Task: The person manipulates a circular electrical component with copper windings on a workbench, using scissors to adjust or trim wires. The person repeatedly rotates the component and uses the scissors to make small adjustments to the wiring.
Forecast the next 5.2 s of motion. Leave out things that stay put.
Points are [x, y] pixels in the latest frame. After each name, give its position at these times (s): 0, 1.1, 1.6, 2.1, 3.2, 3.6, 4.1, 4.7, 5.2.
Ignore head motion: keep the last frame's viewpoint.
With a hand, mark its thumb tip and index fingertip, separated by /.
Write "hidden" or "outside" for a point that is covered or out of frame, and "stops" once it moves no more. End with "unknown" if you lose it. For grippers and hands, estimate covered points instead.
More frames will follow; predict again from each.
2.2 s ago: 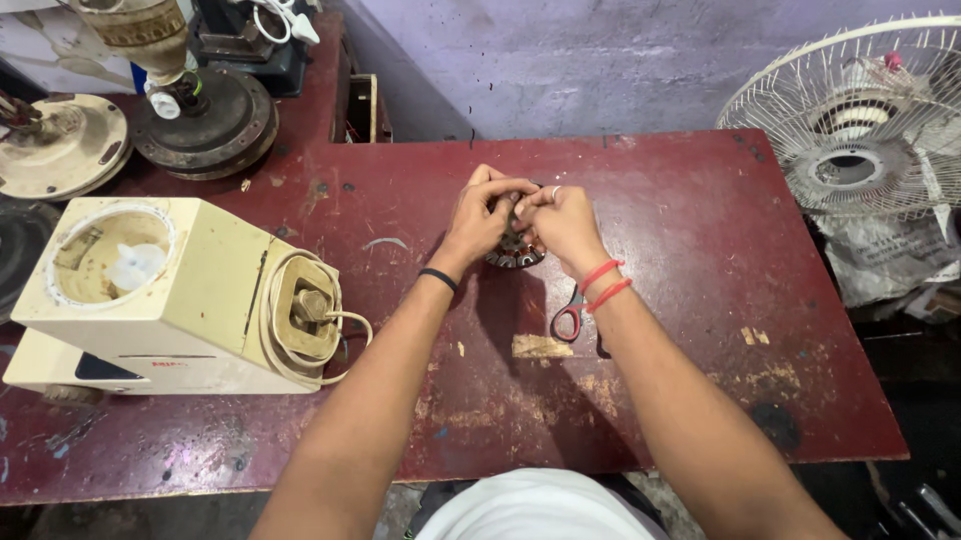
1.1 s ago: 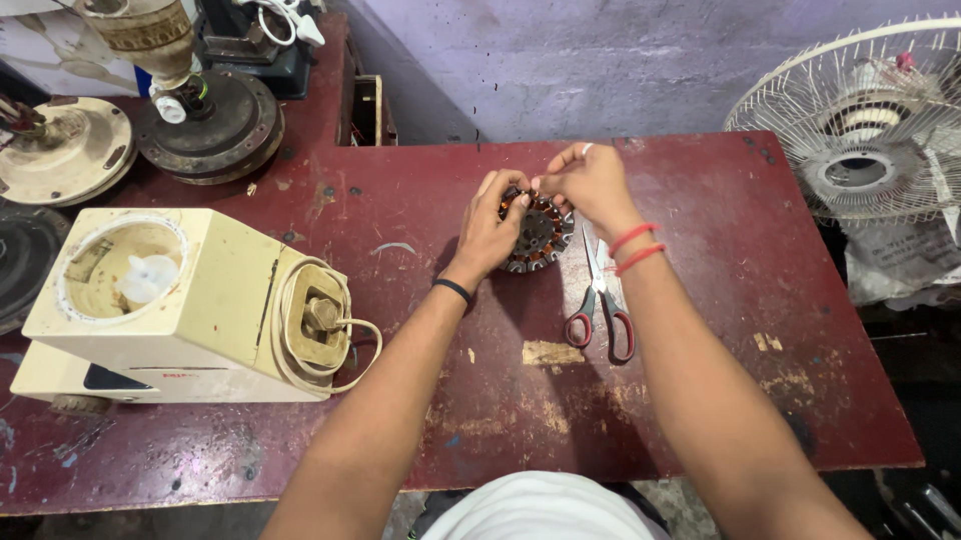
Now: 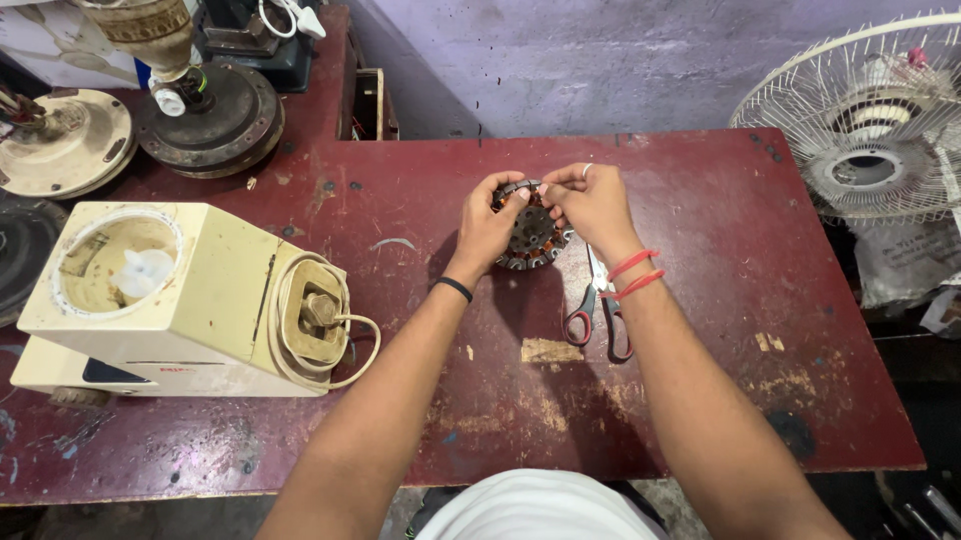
round motor stator with copper windings: [527, 226] [528, 227] [528, 227] [531, 226] [532, 227] [534, 226] [530, 224] [530, 227] [537, 267]
left hand: [523, 192]/[519, 180] [530, 198]/[532, 186] [528, 197]/[530, 185] [535, 199]/[534, 188] [533, 196]/[531, 179] [537, 196]/[534, 179] [528, 195]/[526, 177] [529, 198]/[522, 177] [539, 240]/[534, 211]
right hand: [545, 188]/[544, 186] [558, 208]/[555, 204] [563, 227]/[560, 228] [562, 234]/[561, 237] [540, 273]/[540, 273] [559, 189]/[565, 164] [541, 195]/[547, 175] [541, 198]/[562, 191] [560, 237]/[576, 228]

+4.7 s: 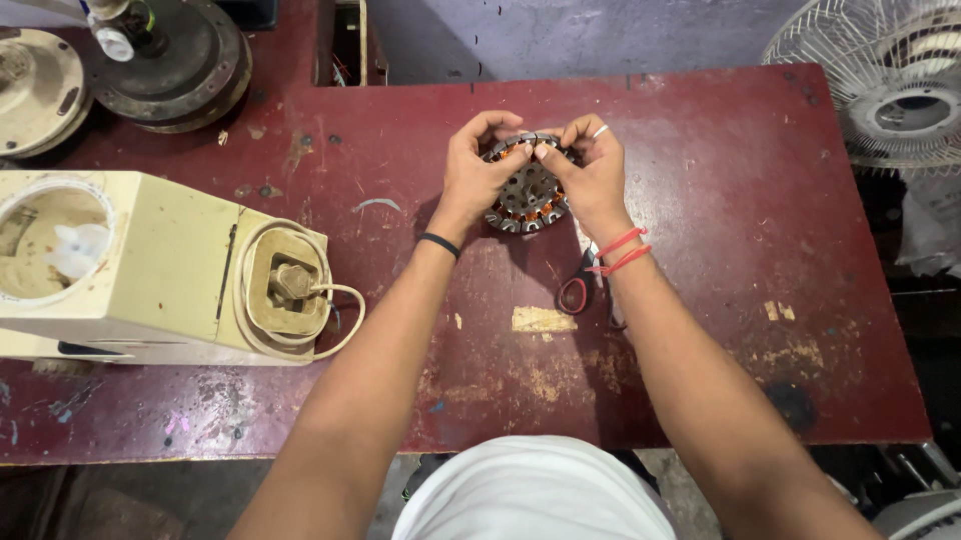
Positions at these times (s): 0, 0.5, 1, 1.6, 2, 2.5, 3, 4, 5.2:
round motor stator with copper windings: [527, 185] [533, 231] [536, 227] [536, 227] [540, 232] [537, 235] [544, 233] [540, 229] [534, 231]
left hand: [527, 150]/[519, 125] [536, 201]/[531, 167] [532, 197]/[527, 168] [532, 198]/[532, 174] [534, 200]/[543, 181] [535, 201]/[554, 190] [525, 208]/[547, 212] [534, 199]/[541, 176] [531, 194]/[541, 178]
right hand: [540, 150]/[564, 142] [559, 196]/[578, 187] [556, 196]/[574, 182] [559, 193]/[584, 184] [553, 203]/[568, 183] [542, 225]/[551, 226] [563, 275]/[561, 279] [562, 161]/[568, 165] [571, 203]/[571, 196]

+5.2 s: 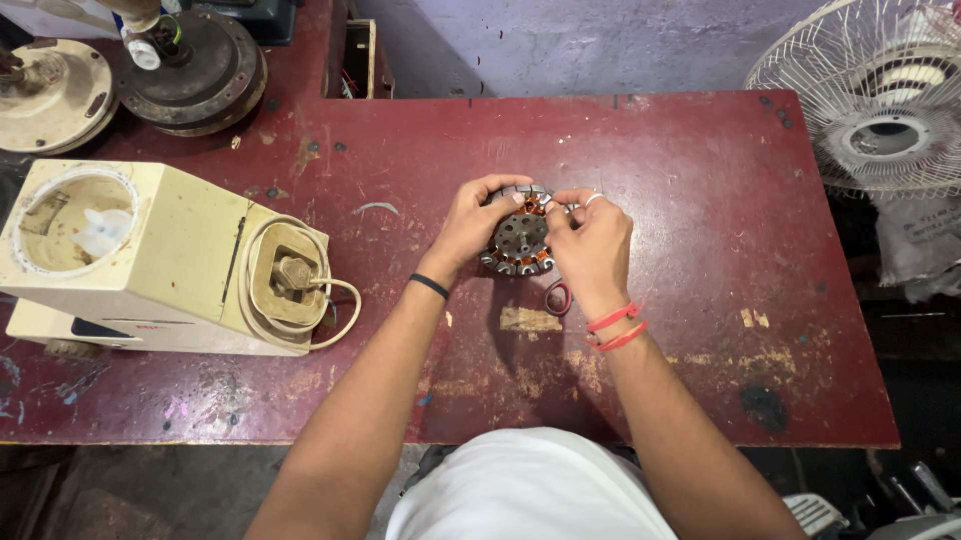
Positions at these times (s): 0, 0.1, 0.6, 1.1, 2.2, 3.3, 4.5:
right hand: [554, 205]/[555, 200] [553, 207]/[552, 200] [555, 232]/[551, 231] [547, 250]/[542, 254] [543, 262]/[536, 264] [503, 442]/[507, 448] [536, 218]/[535, 223]

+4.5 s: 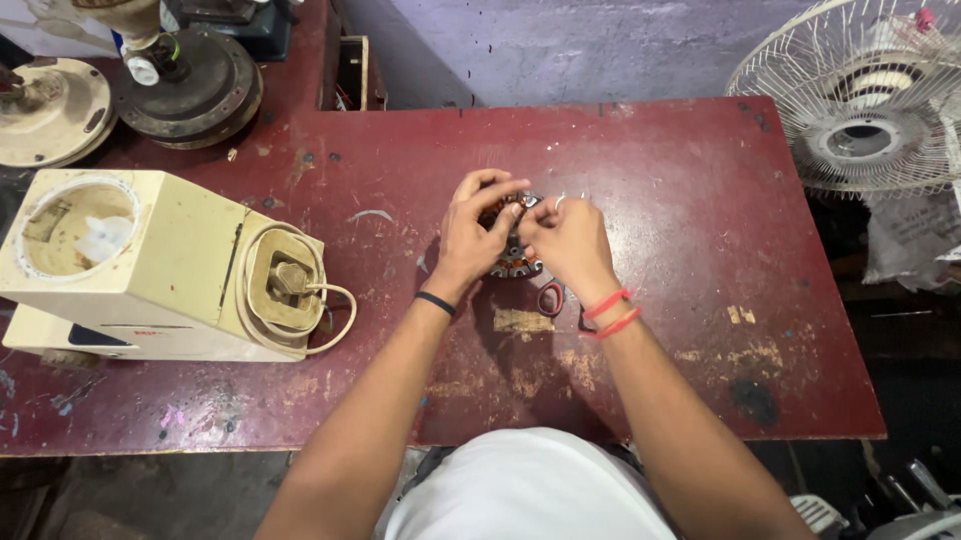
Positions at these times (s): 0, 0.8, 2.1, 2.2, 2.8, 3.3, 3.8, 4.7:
right hand: [524, 223]/[524, 227] [523, 180]/[523, 180] [531, 209]/[537, 205] [529, 212]/[536, 204] [533, 244]/[521, 237] [535, 261]/[532, 261] [533, 257]/[525, 264] [521, 296]/[518, 295]

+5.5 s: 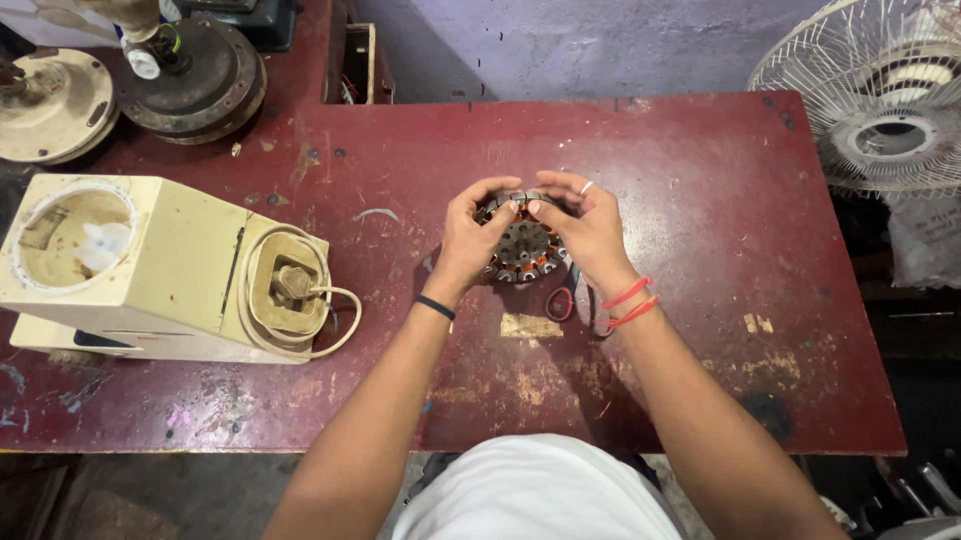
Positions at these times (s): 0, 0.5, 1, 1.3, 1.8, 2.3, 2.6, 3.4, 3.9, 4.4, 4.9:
left hand: [514, 206]/[518, 187] [515, 210]/[518, 189] [513, 211]/[521, 192] [512, 213]/[521, 193] [520, 209]/[522, 193] [521, 210]/[518, 191] [521, 210]/[517, 189] [522, 209]/[518, 171] [526, 211]/[520, 183] [518, 215]/[534, 203] [513, 224]/[537, 224]
right hand: [535, 207]/[539, 177] [542, 208]/[540, 174] [543, 210]/[540, 183] [543, 209]/[538, 189] [539, 208]/[537, 190] [534, 205]/[530, 192] [528, 209]/[532, 192] [528, 214]/[540, 193] [557, 230]/[558, 227] [524, 285]/[519, 284] [568, 200]/[566, 205]

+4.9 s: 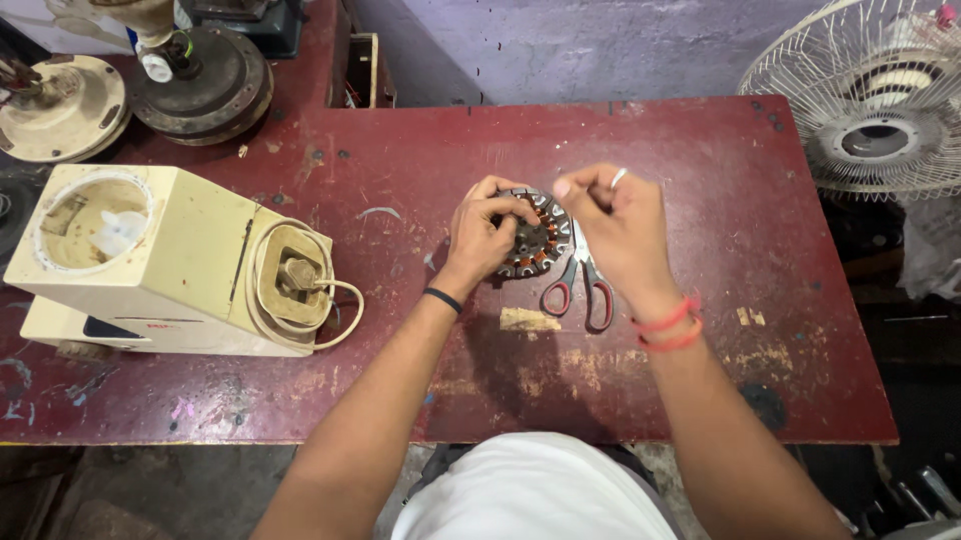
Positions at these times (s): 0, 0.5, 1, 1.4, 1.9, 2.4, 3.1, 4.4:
left hand: [509, 216]/[532, 216] [520, 202]/[518, 165] [517, 206]/[525, 178] [523, 197]/[519, 172] [526, 198]/[521, 187] [529, 208]/[523, 183] [523, 204]/[527, 193] [526, 201]/[527, 172]
right hand: [561, 188]/[559, 195] [565, 164]/[566, 171] [559, 178]/[561, 183] [554, 196]/[555, 189] [549, 193]/[556, 199] [550, 203]/[554, 199] [545, 225]/[544, 221] [542, 254]/[538, 255]

